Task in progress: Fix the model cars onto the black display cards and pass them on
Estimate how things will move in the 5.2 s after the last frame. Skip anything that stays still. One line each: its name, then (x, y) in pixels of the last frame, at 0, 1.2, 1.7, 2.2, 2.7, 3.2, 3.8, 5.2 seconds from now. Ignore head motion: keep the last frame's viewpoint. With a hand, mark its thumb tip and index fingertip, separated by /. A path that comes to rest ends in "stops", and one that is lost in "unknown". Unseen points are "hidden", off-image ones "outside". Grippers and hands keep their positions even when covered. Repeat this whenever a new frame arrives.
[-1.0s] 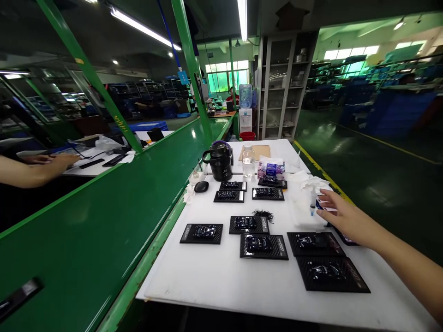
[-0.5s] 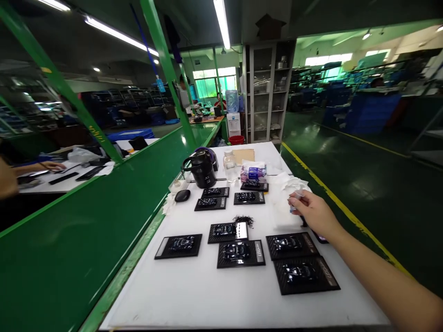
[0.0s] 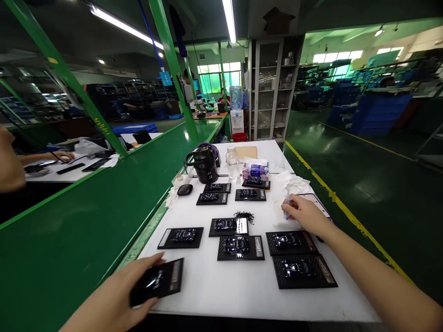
small glue syringe with blue tip: (287, 207) (233, 217) (270, 207) (289, 201) (291, 202) (293, 203) (273, 187) (199, 216)
black display card with model car: (156, 281) (176, 275) (176, 275) (176, 275) (176, 275) (176, 275) (172, 267) (179, 266)
black display card with model car: (181, 238) (185, 251) (183, 243) (181, 236) (179, 229) (183, 234) (184, 241) (185, 242)
left hand: (153, 288)/(161, 256) (166, 259)/(183, 234) unknown
right hand: (281, 206)/(288, 211) (232, 210)/(233, 224) (272, 187)/(270, 191) (283, 183)/(280, 184) (269, 193)/(267, 193) (295, 186)/(287, 189) (261, 180)/(265, 189) (201, 203)/(200, 227)

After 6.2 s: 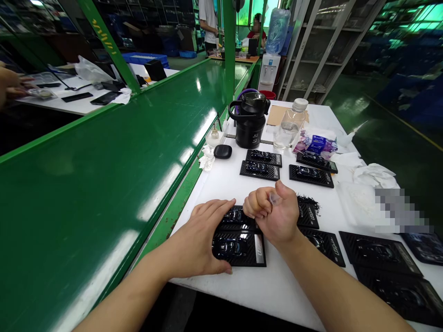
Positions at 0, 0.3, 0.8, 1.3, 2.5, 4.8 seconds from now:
small glue syringe with blue tip: (273, 198) (248, 219) (398, 205) (337, 241) (283, 236) (362, 186)
black display card with model car: (235, 248) (236, 248) (236, 244) (235, 248) (238, 239) (238, 239)
left hand: (229, 271)/(236, 203) (225, 269)/(236, 204) (224, 255)/(236, 203) (227, 264)/(238, 205) (231, 269)/(238, 206) unknown
right hand: (276, 179)/(273, 214) (234, 227)/(251, 234) (397, 173)/(400, 193) (408, 223)/(345, 263) (298, 211)/(285, 258) outside

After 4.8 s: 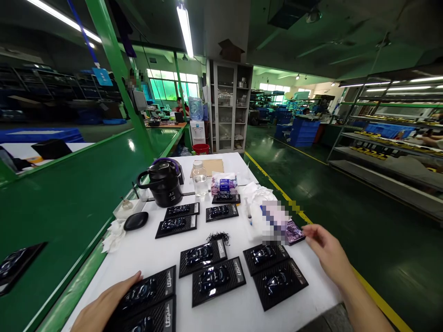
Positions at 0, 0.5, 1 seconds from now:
right hand: (306, 237)/(303, 229) (300, 294)/(283, 247) (293, 293)/(281, 253)

